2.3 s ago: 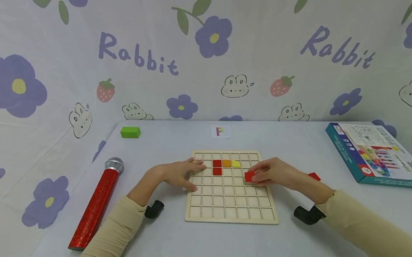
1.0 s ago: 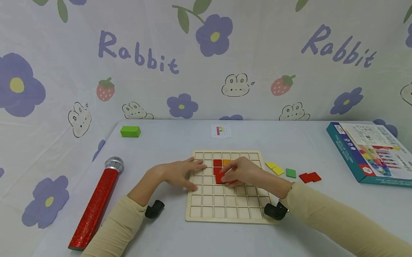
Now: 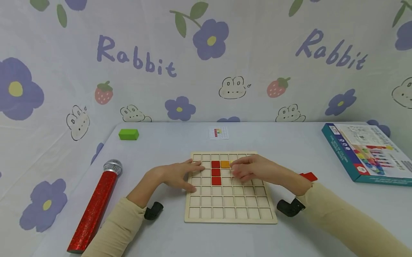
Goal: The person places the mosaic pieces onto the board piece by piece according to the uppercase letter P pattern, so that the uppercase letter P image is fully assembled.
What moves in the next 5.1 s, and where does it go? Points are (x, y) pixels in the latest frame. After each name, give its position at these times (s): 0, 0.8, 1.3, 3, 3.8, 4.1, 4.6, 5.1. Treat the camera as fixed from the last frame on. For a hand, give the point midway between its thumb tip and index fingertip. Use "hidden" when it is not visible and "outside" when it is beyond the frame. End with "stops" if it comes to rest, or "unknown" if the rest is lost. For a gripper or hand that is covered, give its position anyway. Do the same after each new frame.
red square tile: (311, 176) (311, 176) (311, 176) (315, 176) (285, 171) (267, 176) (242, 184) (225, 188)
right hand: (234, 164) (274, 149) (291, 153) (305, 170) (281, 165) (264, 169) (242, 177) (227, 181)

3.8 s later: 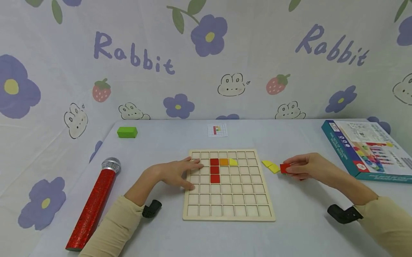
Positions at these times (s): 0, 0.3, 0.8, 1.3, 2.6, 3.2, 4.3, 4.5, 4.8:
red square tile: (285, 168) (266, 173) (241, 182) (224, 186) (215, 188) stops
right hand: (280, 163) (263, 167) (241, 175) (226, 179) (226, 176) (258, 162) (288, 155) (291, 159) (293, 167)

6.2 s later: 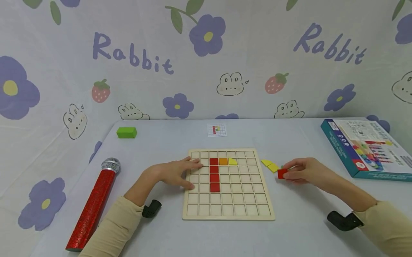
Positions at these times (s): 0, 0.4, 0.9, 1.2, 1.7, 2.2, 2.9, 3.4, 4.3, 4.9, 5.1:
red square tile: (282, 173) (265, 177) (246, 186) (238, 189) (226, 193) (218, 195) (216, 198) stops
right hand: (278, 169) (263, 172) (246, 180) (239, 182) (229, 185) (221, 187) (221, 185) (239, 175) (274, 152) (277, 163) (277, 163)

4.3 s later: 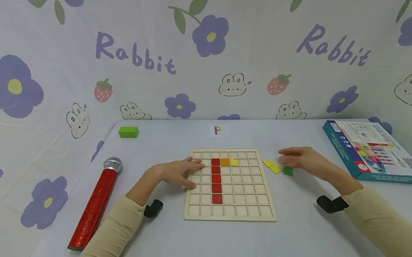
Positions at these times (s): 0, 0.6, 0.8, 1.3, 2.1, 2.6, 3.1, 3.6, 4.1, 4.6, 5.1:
green square tile: (288, 171) (287, 170) (287, 170) (288, 166) (269, 167) (246, 171) (232, 176) (227, 178) stops
right hand: (276, 153) (279, 164) (279, 164) (281, 163) (267, 161) (247, 165) (234, 170) (230, 171) (234, 169) (256, 159) (274, 151)

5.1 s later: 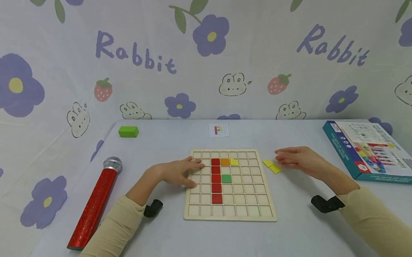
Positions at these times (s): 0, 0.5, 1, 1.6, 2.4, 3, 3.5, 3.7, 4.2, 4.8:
yellow quarter-circle tile: (268, 163) (268, 163) (267, 162) (269, 158) (251, 170) (237, 175) stops
right hand: (274, 151) (265, 156) (263, 157) (265, 154) (249, 165) (237, 169) (237, 171) (237, 170) (249, 161) (266, 153)

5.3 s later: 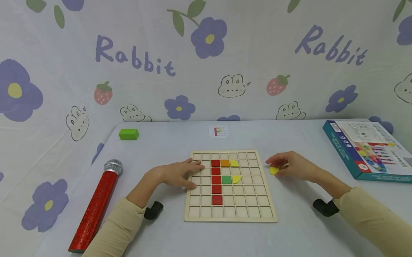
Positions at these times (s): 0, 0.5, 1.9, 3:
yellow square tile: (274, 171) (276, 169) (238, 170) (236, 171)
right hand: (268, 165) (269, 165) (239, 163) (238, 166)

